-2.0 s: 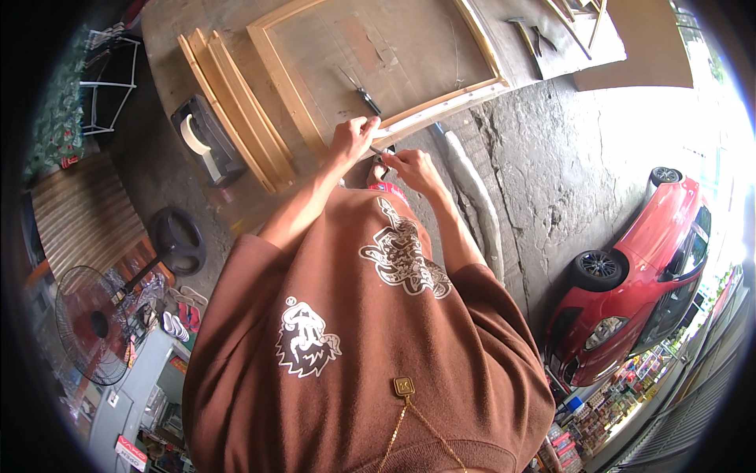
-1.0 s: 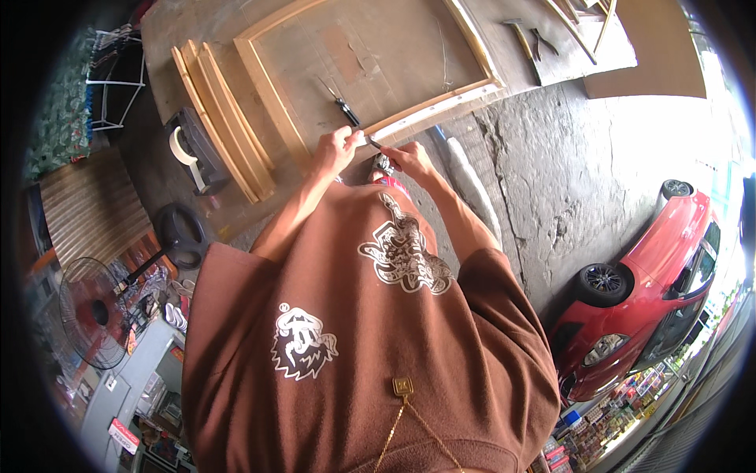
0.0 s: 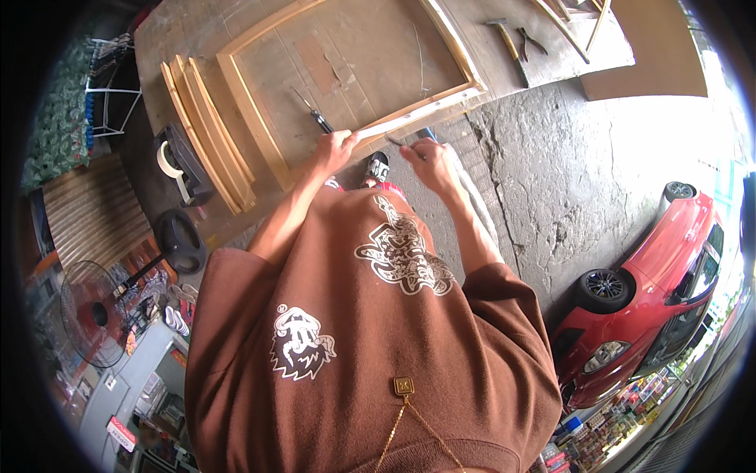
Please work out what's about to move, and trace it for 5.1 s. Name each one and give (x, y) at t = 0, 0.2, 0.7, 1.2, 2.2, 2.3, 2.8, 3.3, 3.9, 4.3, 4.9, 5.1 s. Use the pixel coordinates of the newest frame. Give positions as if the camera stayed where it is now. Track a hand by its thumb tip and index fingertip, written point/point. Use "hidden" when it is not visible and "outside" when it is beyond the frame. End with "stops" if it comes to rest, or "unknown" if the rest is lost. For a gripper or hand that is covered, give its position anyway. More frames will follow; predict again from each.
dark-handled cutting pliers: (398, 143) (413, 132) (416, 122) (410, 119) (440, 121) (443, 117) (433, 111) (435, 115) (465, 104) (457, 101) (478, 103) (483, 101)
white canvas strip: (411, 117) (413, 115) (416, 109) (419, 106) (426, 102) (424, 103) (432, 102) (434, 100) (437, 99) (434, 100) (443, 87) (452, 84)
rectangular wooden stretcher frame: (346, 78) (348, 76) (346, 75) (346, 73) (351, 66) (352, 66) (352, 65) (353, 66) (356, 65) (353, 66) (358, 61) (359, 60)
left hand: (358, 133)/(348, 142) (354, 130)/(349, 141) (369, 122)/(367, 129) (383, 123)/(371, 130) (380, 94)/(379, 101) (375, 96)/(375, 100) (394, 102)/(399, 110) (410, 99)/(399, 107) (423, 100)/(413, 104) (420, 103)/(410, 106) (433, 83)/(434, 82) (451, 85)/(445, 84)
right hand: (401, 151)/(410, 155) (416, 140)/(425, 151) (421, 129)/(432, 136) (419, 123)/(424, 138) (444, 127)/(450, 134) (446, 123)/(454, 130) (439, 115)/(451, 127) (444, 114)/(443, 130) (471, 109)/(479, 117) (466, 103)/(473, 120) (481, 108)/(488, 116) (486, 106)/(493, 112)

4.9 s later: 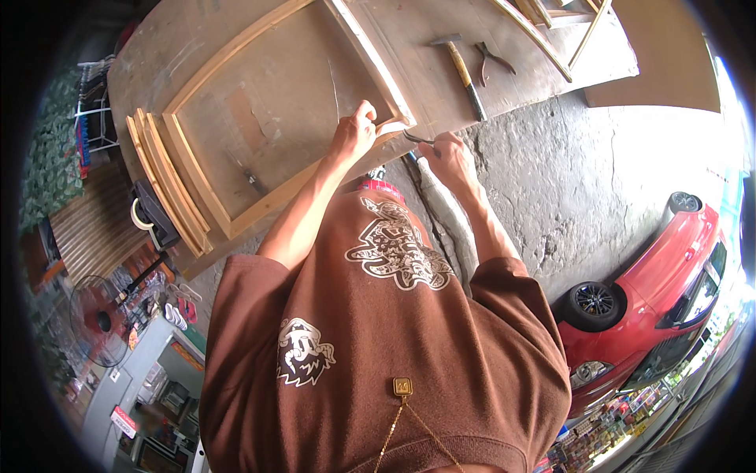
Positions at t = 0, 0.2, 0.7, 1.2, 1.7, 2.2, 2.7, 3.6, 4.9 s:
dark-handled cutting pliers: (419, 141) (427, 138) (418, 132) (410, 155) (423, 120) (419, 120) (433, 120) (407, 117) (396, 68)
white canvas strip: (380, 125) (389, 122) (394, 126) (381, 134) (386, 130) (399, 129) (399, 136) (381, 124) (373, 86)
rectangular wooden stretcher frame: (286, 110) (286, 110) (285, 110) (283, 113) (284, 114) (278, 119) stops
left hand: (368, 122)/(369, 122) (388, 125)/(382, 122) (399, 129)/(386, 130) (381, 131)/(371, 140) (390, 128)/(390, 129) (408, 134)/(399, 136) (402, 141)/(397, 141) (385, 118)/(377, 117) (374, 81)/(367, 80)
right hand: (421, 148)/(433, 154) (428, 145)/(440, 149) (423, 138)/(434, 148) (415, 157)/(424, 168) (426, 127)/(441, 128) (420, 124)/(436, 120) (425, 119)/(442, 124) (402, 123)/(419, 119) (393, 73)/(411, 68)

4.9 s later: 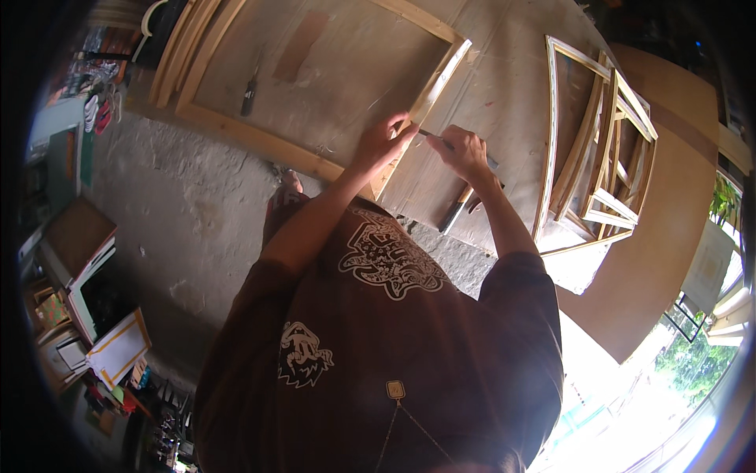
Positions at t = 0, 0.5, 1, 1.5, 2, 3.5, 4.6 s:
dark-handled cutting pliers: (435, 138) (449, 118) (451, 115) (450, 109) (457, 114) (466, 85) (465, 73)
white canvas strip: (405, 130) (417, 117) (422, 116) (424, 110) (439, 81) (439, 79) (448, 64)
left hand: (411, 130)/(406, 121) (419, 121)/(410, 130) (424, 128)/(414, 133) (422, 123)/(414, 124) (438, 85)/(428, 92) (438, 87)/(429, 94) (451, 70)/(436, 79)
right hand: (428, 140)/(443, 149) (454, 124)/(467, 138) (447, 111)/(461, 128) (451, 115)/(466, 119) (463, 113)/(475, 120) (464, 89)/(481, 96) (468, 72)/(476, 91)

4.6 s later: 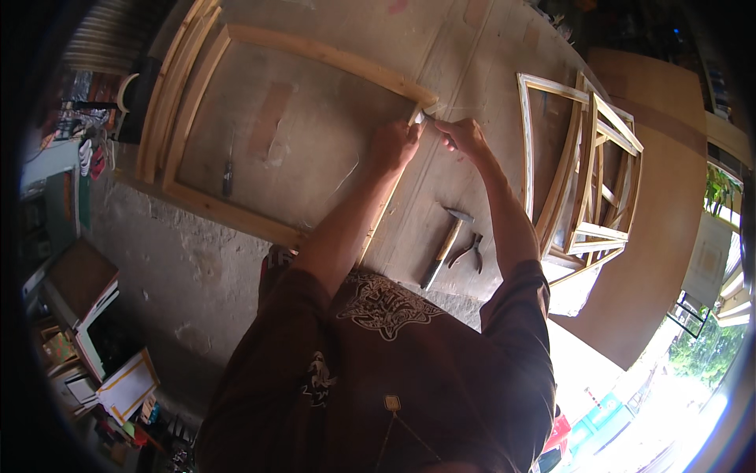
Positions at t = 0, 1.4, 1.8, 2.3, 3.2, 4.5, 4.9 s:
dark-handled cutting pliers: (437, 124) (435, 131) (398, 198) (429, 219) stops
white canvas strip: (418, 118) (410, 148) (384, 181) (297, 235) (356, 268) (467, 220) hidden
left hand: (421, 125)/(408, 135) (408, 123)/(408, 135) (402, 173)/(398, 179) (308, 225)/(306, 221) (361, 275)/(365, 274) (451, 218)/(460, 210) (405, 280)/(398, 272)
right hand: (439, 124)/(448, 143) (436, 138)/(451, 144) (398, 207)/(416, 210) (391, 245)/(415, 238) (318, 360)/(313, 357) (332, 350)/(326, 345) (331, 358)/(326, 354)

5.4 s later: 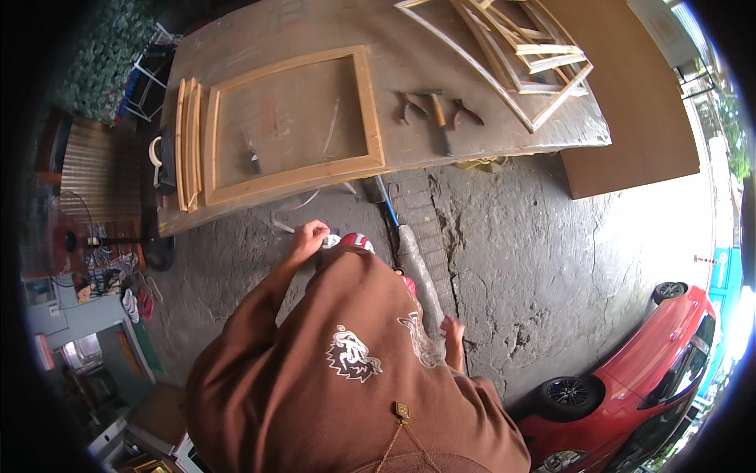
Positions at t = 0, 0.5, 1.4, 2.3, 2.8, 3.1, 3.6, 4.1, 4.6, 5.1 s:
thin white string: (332, 125) (332, 125) (332, 125) (295, 120) hidden hidden hidden hidden hidden hidden
left hand: (328, 232)/(325, 230) (297, 189)/(294, 180) (330, 181)/(322, 171) (292, 161)/(287, 153) (206, 136)/(207, 127) (207, 127)/(206, 123) (235, 159)/(217, 149) (285, 168)/(267, 154) (328, 168)/(322, 171) (323, 169)/(321, 169)
right hand: (446, 313)/(442, 317) (355, 159)/(356, 155) (334, 178)/(332, 167) (302, 81)/(307, 82) (249, 75)/(254, 78) (301, 144)/(307, 138) (341, 188)/(347, 171) (333, 165)/(342, 166) (345, 172)/(355, 161) (344, 172)/(353, 161)

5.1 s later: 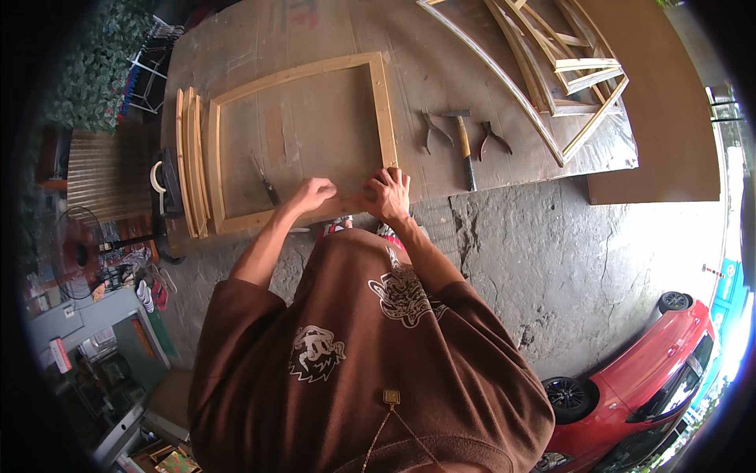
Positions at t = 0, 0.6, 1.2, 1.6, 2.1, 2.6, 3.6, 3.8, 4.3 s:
right hand: (357, 199)/(367, 187) (360, 202)/(372, 182) (361, 201)/(378, 170) (360, 199)/(376, 172) (361, 200)/(377, 173) (360, 200)/(377, 174) (358, 198)/(375, 173) (358, 197)/(375, 172) (363, 200)/(381, 176)

